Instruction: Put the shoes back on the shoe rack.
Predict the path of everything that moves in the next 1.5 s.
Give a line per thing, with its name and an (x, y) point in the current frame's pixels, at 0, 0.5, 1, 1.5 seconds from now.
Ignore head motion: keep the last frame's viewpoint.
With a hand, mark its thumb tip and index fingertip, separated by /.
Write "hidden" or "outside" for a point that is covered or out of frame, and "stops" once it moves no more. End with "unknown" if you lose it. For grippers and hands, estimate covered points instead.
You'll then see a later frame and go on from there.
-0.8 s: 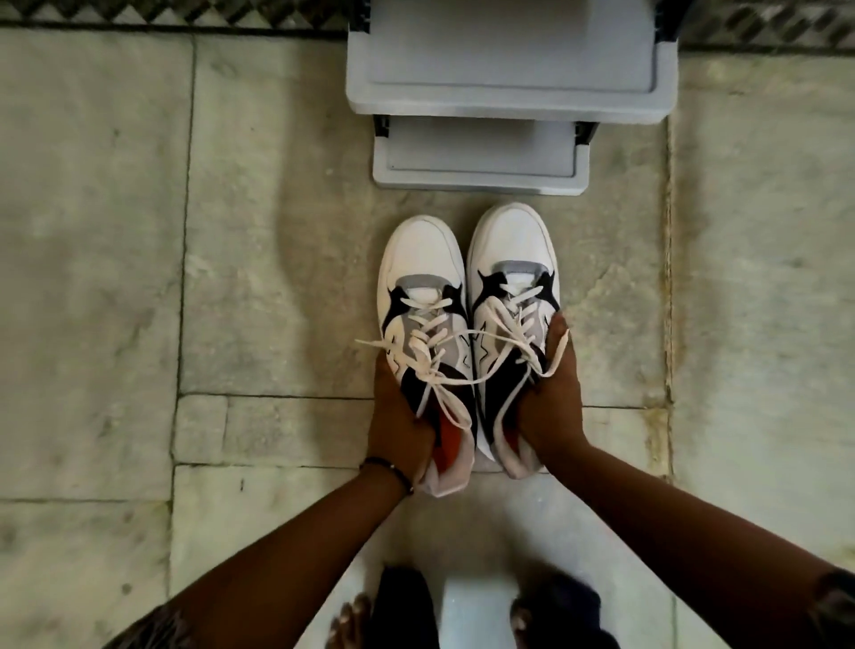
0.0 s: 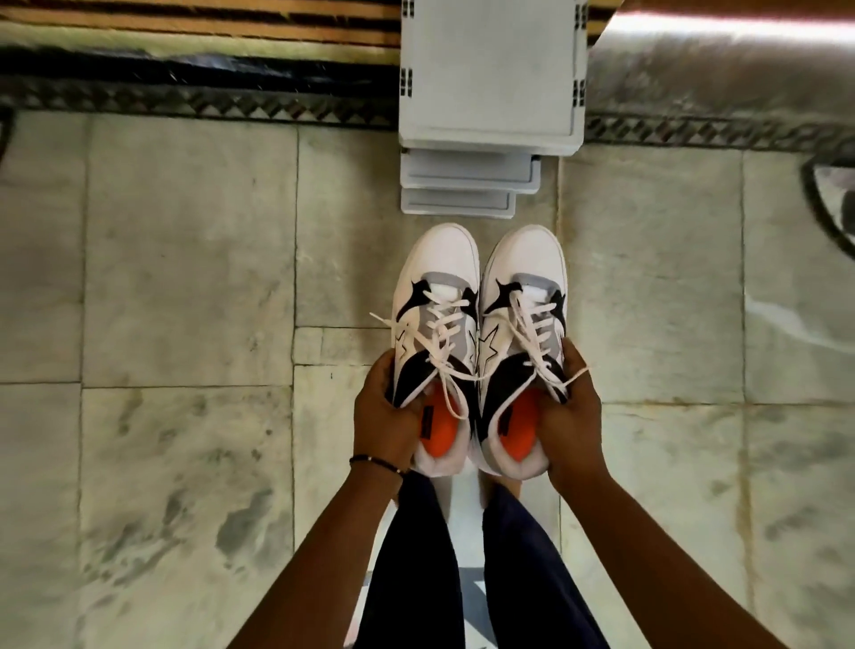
white and black sneaker: (436, 348) (432, 302) (473, 113) (465, 30)
white and black sneaker: (522, 348) (529, 301) (570, 105) (541, 29)
left hand: (431, 383)/(410, 348) (429, 343)/(398, 306) (470, 155)/(438, 124) (462, 61)/(442, 45)
right hand: (540, 396)/(549, 338) (546, 352)/(558, 285) (587, 149)/(603, 80) (556, 61)/(571, 19)

